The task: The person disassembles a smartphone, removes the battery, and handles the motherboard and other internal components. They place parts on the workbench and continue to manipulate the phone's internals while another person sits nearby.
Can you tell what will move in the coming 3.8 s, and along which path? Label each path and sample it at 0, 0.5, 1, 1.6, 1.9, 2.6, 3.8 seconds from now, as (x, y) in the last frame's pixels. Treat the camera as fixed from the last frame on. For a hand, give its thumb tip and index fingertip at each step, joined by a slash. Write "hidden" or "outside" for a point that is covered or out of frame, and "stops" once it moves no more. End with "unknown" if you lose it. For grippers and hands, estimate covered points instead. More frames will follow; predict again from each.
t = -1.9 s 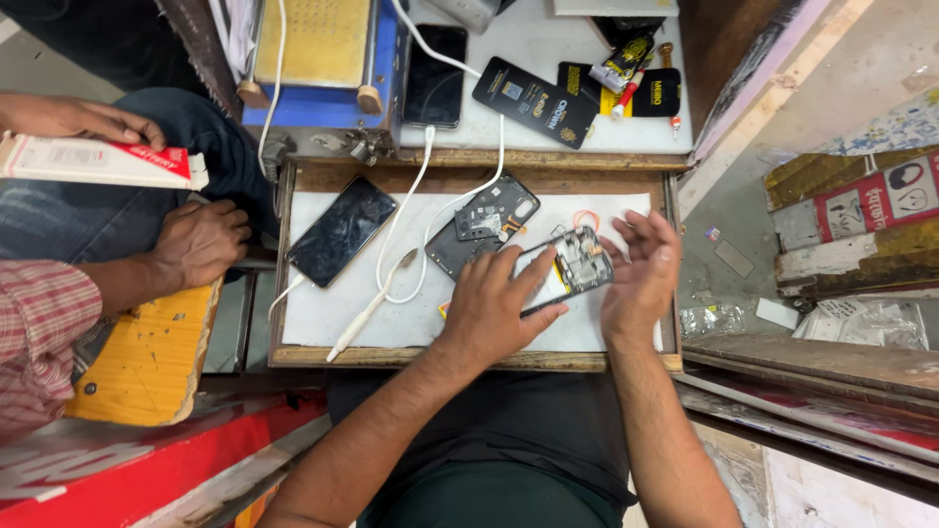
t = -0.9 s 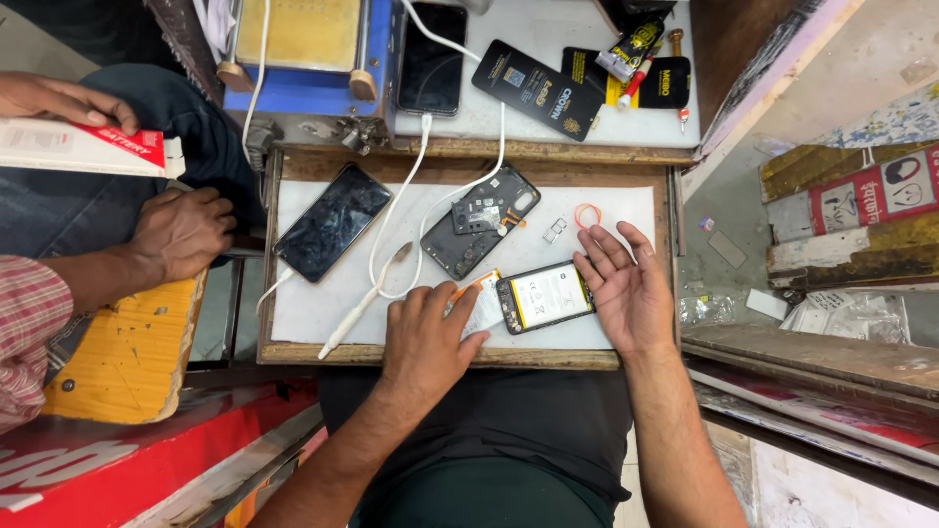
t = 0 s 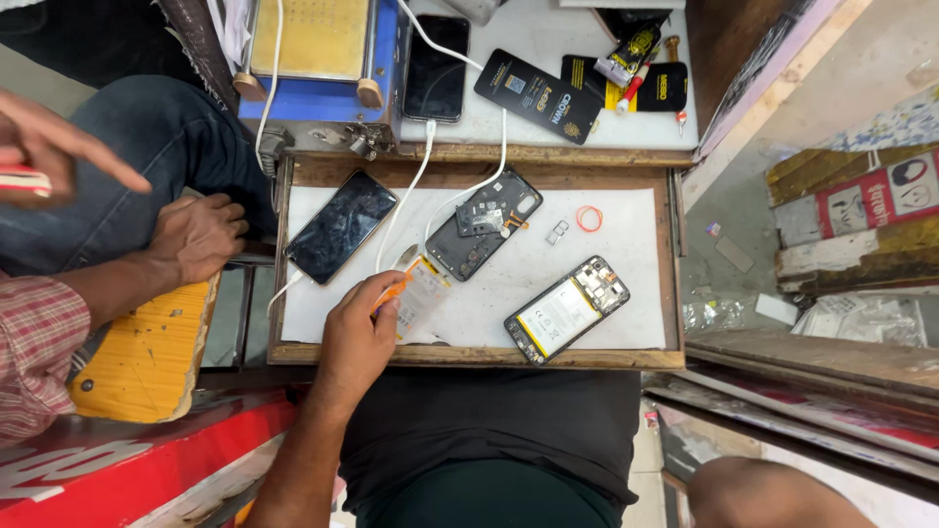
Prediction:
opened smartphone chassis: (568, 309) (568, 309) (558, 290) (557, 287) stops
white battery with yellow edges: (558, 317) (558, 317) (540, 297) (539, 290) (540, 290) (539, 288) (558, 295)
phone motherboard: (600, 285) (600, 285) (593, 269) stops
left hand: (406, 301)/(409, 271) (500, 356)/(495, 312) (522, 349)/(513, 298) (517, 340)/(504, 291) (518, 342)/(505, 293) (517, 343)/(504, 295) (533, 328)/(541, 291)
right hand: outside outside/(706, 505) (536, 331)/(553, 273) (522, 320)/(538, 269) (524, 323)/(536, 274) (523, 323)/(526, 271) (584, 316)/(598, 278)

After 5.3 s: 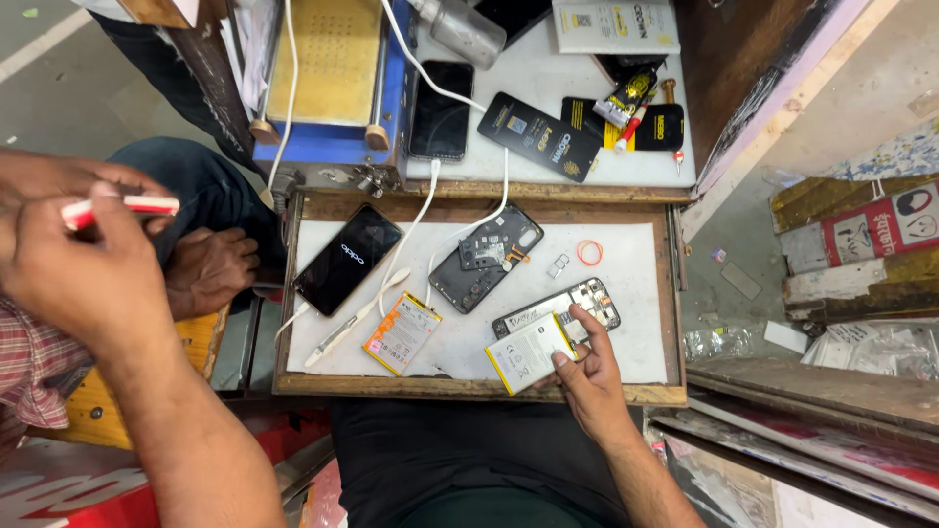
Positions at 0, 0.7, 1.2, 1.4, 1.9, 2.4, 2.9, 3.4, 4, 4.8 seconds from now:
white battery with yellow edges: (531, 353) (500, 376) (498, 403) (467, 354) (400, 331) (527, 370) (537, 348) (411, 300) (414, 309) (423, 342)
red and white battery box: (120, 210) (509, 322) (535, 343) (563, 325) (568, 336) (549, 340) (537, 333) (501, 320) (504, 335) (513, 360)
left hand: (126, 227)/(97, 232) (476, 381)/(481, 383) (468, 399)/(471, 399) (442, 356)/(455, 347) (425, 348)/(419, 319) (525, 386)/(499, 376) (518, 361)/(513, 347) (415, 312)/(407, 292) (412, 316)/(407, 296) (426, 351)/(418, 328)
right hand: (558, 355)/(570, 309) (581, 347)/(570, 337) (567, 342)/(578, 303) (588, 341)/(592, 322) (584, 346)/(596, 347) (571, 358)/(567, 347) (569, 352)/(574, 320) (584, 338)/(583, 301) (582, 353)/(568, 314) (589, 373)/(592, 318)

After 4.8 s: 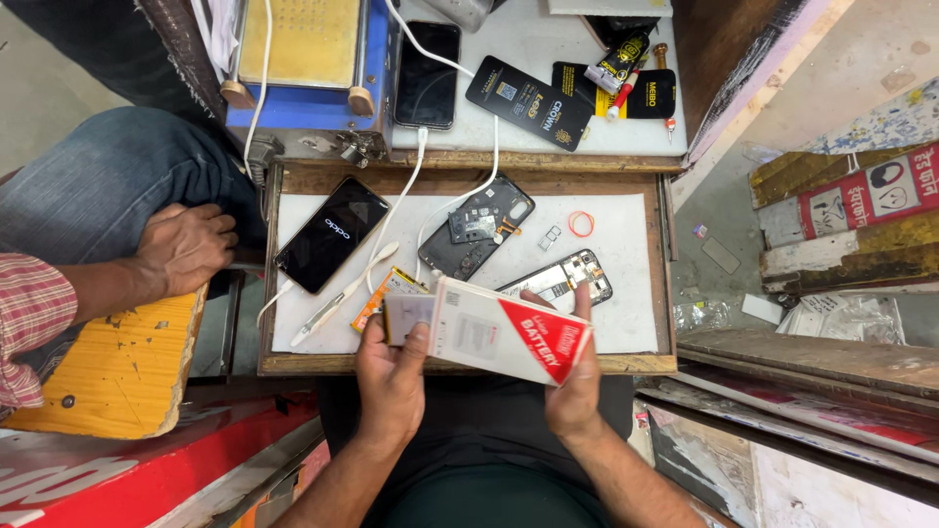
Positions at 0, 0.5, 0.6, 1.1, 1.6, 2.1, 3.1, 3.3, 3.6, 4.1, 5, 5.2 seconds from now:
white battery with yellow edges: (414, 318) (392, 323) (395, 325) (404, 328) (420, 336) (483, 353) hidden hidden hidden hidden hidden hidden
red and white battery box: (508, 333) (488, 339) (492, 337) (505, 333) (505, 334) (514, 355) (522, 354) (523, 350) (537, 344) (503, 349) (478, 320) (467, 265)
wide wooden drawer with white mat: (469, 271) (469, 271) (469, 271) (469, 271) (469, 271) (469, 271) (469, 271) (469, 271) (469, 271) (469, 271) (471, 243) (470, 228)
left hand: (417, 327)/(409, 305) (399, 334)/(394, 311) (400, 335)/(394, 311) (416, 340)/(399, 314) (420, 352)/(415, 322) (466, 394)/(470, 349) (459, 364)/(473, 338) (462, 359)/(462, 347) (469, 362)/(462, 338) (467, 356)/(436, 299) (445, 335)/(451, 317) (435, 306)/(446, 288)
right hand: (583, 343)/(584, 290) (569, 352)/(554, 301) (577, 353)/(565, 302) (566, 342)/(590, 291) (549, 342)/(579, 286) (554, 346)/(562, 294) (559, 353)/(582, 308) (556, 356)/(590, 314) (562, 359)/(600, 321) (534, 366)/(547, 341) (537, 380)/(528, 362) (529, 291)/(537, 270)

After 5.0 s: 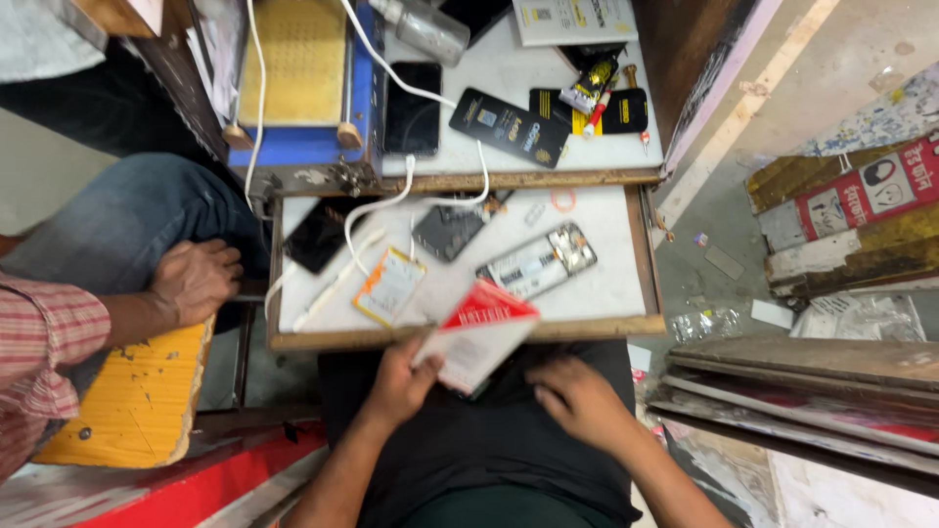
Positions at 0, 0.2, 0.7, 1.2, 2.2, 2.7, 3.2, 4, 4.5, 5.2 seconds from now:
red and white battery box: (477, 336) (462, 282) (501, 399) (506, 387) (583, 324) (567, 310) hidden hidden hidden hidden
wide wooden drawer with white mat: (465, 261) (464, 246) (461, 248) (461, 248) (461, 248) (461, 248) (461, 248) (466, 264) (462, 286) (458, 284)
left hand: (445, 352)/(451, 334) (433, 324)/(444, 306) (479, 377)/(494, 380) (475, 395)/(490, 383) (569, 325)/(578, 315) (579, 285)/(591, 285) (584, 261)/(565, 246) (454, 344)/(461, 317) (447, 375)/(452, 349) (423, 342)/(418, 323)
right hand: (540, 394)/(530, 376) (527, 305)/(534, 284) (516, 261)/(522, 235) (510, 258)/(529, 240) (533, 420)/(543, 407) (525, 414)/(541, 405) (527, 396)/(539, 403) (527, 260)/(542, 239) (510, 434)/(492, 404) (572, 326)/(587, 287)

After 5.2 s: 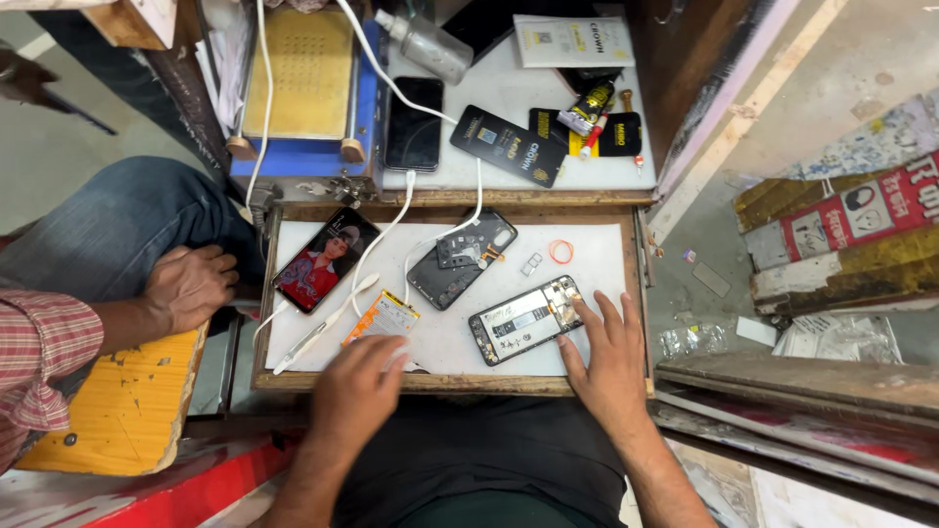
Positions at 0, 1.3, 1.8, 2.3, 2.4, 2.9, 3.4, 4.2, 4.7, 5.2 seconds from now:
opened smartphone chassis: (528, 320) (532, 313) (501, 328) stops
phone motherboard: (565, 304) (568, 306) (529, 321) (531, 320) (532, 320) (529, 324) (532, 319) (512, 307) stops
left hand: (416, 354)/(411, 335) (547, 337)/(557, 296) (494, 365)/(500, 317) (499, 365)/(506, 320) (501, 366)/(506, 320) (504, 367)/(511, 323) (526, 360)/(531, 327) (489, 323)/(486, 287) (501, 323)/(502, 300) (512, 305)/(506, 293)
right hand: (564, 342)/(579, 303) (561, 343)/(593, 298) (580, 339)/(573, 299) (573, 310)/(563, 271) (578, 302)/(567, 267) (602, 286)/(572, 260) (585, 312)/(575, 295) (530, 320)/(527, 303) (526, 326)/(527, 312) (527, 327)/(527, 315)

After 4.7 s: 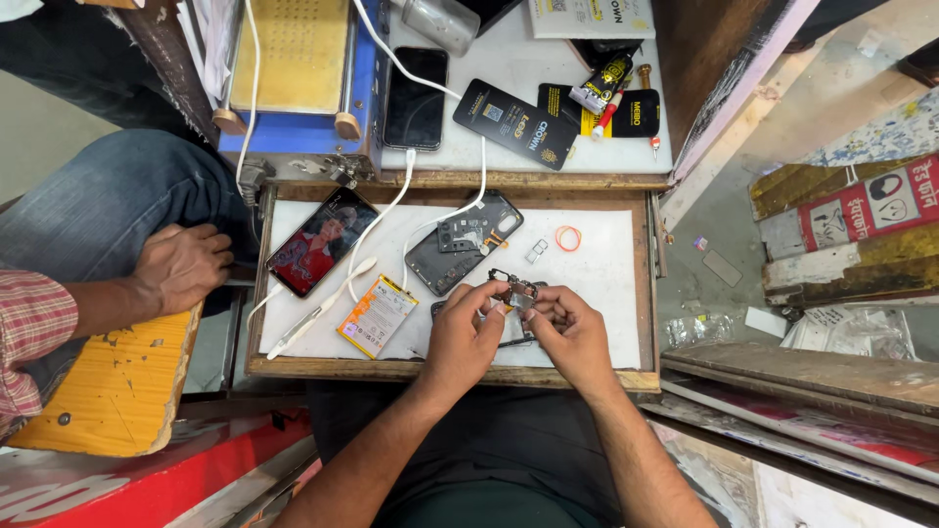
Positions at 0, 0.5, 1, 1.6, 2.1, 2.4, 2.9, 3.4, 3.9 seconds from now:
left hand: (502, 311)/(505, 287) (515, 292)/(509, 280) (510, 299)/(504, 293) (511, 304)/(503, 287) (515, 306)/(504, 301) (511, 328)/(503, 325) (500, 348)/(504, 340) stops
right hand: (529, 314)/(530, 299) (530, 315)/(531, 303) (531, 311)/(528, 305) (533, 306)/(530, 300) (534, 308)/(531, 302) (540, 304)/(536, 297) stops

